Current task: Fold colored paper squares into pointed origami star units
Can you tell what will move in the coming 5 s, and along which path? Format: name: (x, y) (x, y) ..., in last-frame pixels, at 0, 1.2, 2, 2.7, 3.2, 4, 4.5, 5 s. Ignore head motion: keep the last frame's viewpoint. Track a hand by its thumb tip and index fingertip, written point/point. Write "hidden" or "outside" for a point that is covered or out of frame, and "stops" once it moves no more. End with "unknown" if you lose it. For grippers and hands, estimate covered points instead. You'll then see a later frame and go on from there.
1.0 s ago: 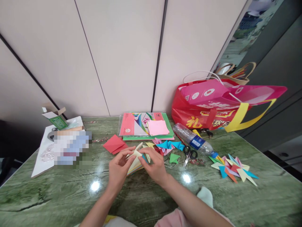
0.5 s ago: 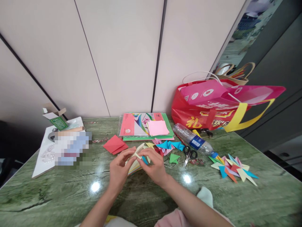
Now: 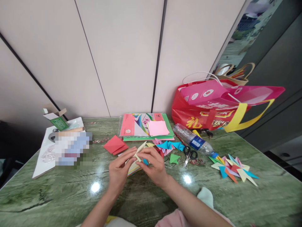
pale yellow origami unit: (137, 154) (138, 155) (136, 152) (135, 157) (137, 157) (133, 154) (132, 158) (138, 163)
left hand: (135, 158)/(137, 153) (136, 159)/(138, 155) (132, 155)/(133, 154) (140, 162)/(138, 153) (137, 157)/(133, 147) (135, 158)/(133, 162) (134, 156)/(132, 161) (140, 160)/(135, 167)
right hand: (139, 161)/(136, 155) (141, 159)/(137, 158) (142, 156)/(143, 154) (140, 156)/(138, 155) (140, 157)/(140, 154) (137, 159)/(139, 159) (134, 161)/(138, 164) (140, 154)/(138, 156)

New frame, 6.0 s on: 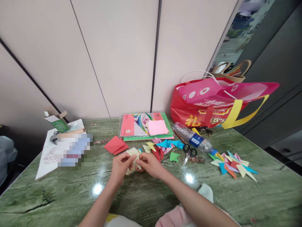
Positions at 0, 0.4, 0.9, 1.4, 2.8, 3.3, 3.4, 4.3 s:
pale yellow origami unit: (135, 161) (149, 137) (150, 136) (151, 140) stops
light purple paper square: hidden hidden hidden hidden hidden (136, 162) (136, 162) (145, 147)
stack of multicolored paper squares: (133, 156) (133, 156) (133, 156) (136, 160) (136, 161) (136, 157) (136, 157) (138, 162)
left hand: (136, 155)/(134, 163) (134, 155)/(133, 153) (134, 166)/(133, 151) (133, 167)/(133, 150) (133, 157)/(135, 150) (134, 155)/(136, 151) (133, 155)/(136, 151) (136, 161)/(136, 154)
right hand: (135, 161)/(139, 164) (152, 141)/(153, 140) (155, 143)/(155, 143) (157, 144)/(157, 144) (142, 164)/(137, 160) (139, 166)/(137, 167) (139, 165)/(139, 167) (155, 141)/(155, 141)

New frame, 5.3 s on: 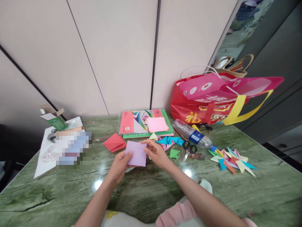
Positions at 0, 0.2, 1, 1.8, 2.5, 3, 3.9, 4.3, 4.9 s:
left hand: (136, 152)/(138, 151) (134, 151)/(135, 148) (139, 155)/(136, 143) (137, 154)/(136, 156) (137, 154)/(136, 147) (137, 154)/(136, 150) stops
right hand: (145, 151)/(141, 145) (145, 156)/(136, 151) (141, 152)/(141, 155) (140, 154)/(142, 145) (140, 154)/(140, 149) stops

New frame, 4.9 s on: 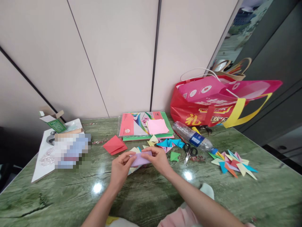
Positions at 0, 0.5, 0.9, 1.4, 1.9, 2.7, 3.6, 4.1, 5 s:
left hand: (137, 157)/(136, 155) (138, 157)/(136, 155) (139, 158)/(137, 157) (143, 161)/(141, 156) (142, 161)/(141, 159) (137, 159)/(139, 154) (136, 158)/(138, 153) (134, 155)/(135, 151) (135, 158)/(137, 153)
right hand: (141, 155)/(142, 153) (141, 155)/(142, 154) (141, 156)/(141, 158) (142, 154)/(142, 156) (142, 154)/(142, 156) (140, 159)/(142, 153) (140, 165)/(142, 159) (142, 159)/(143, 156) (141, 164)/(141, 150)

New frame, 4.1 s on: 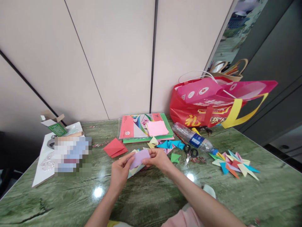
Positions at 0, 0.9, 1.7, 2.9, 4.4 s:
left hand: (134, 158)/(136, 153) (136, 160)/(138, 155) (137, 160)/(138, 155) (129, 155)/(125, 151) (137, 158)/(137, 158)
right hand: (142, 162)/(143, 158) (142, 166)/(141, 153) (142, 162)/(143, 150) (146, 157)/(145, 149) (145, 158)/(139, 152)

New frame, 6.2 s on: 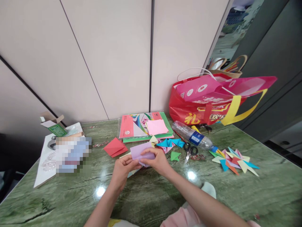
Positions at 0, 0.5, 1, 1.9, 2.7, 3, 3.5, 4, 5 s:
light purple paper square: (142, 153) (142, 153) (141, 154) (141, 155) (137, 151) (137, 151) (135, 150) (146, 170) (138, 171)
left hand: (140, 160)/(140, 155) (140, 160)/(140, 158) (142, 164)/(143, 159) (142, 163)/(144, 162) (140, 159)/(140, 156) (139, 158)/(140, 155) (138, 159)/(138, 157) (145, 172)/(145, 174) (138, 159)/(139, 163)
right hand: (141, 160)/(141, 156) (141, 160)/(140, 155) (141, 162)/(140, 157) (141, 164)/(140, 158) (145, 159)/(144, 148) (143, 161)/(143, 145) (150, 153)/(147, 141) (142, 162)/(139, 159) (140, 165)/(138, 161)

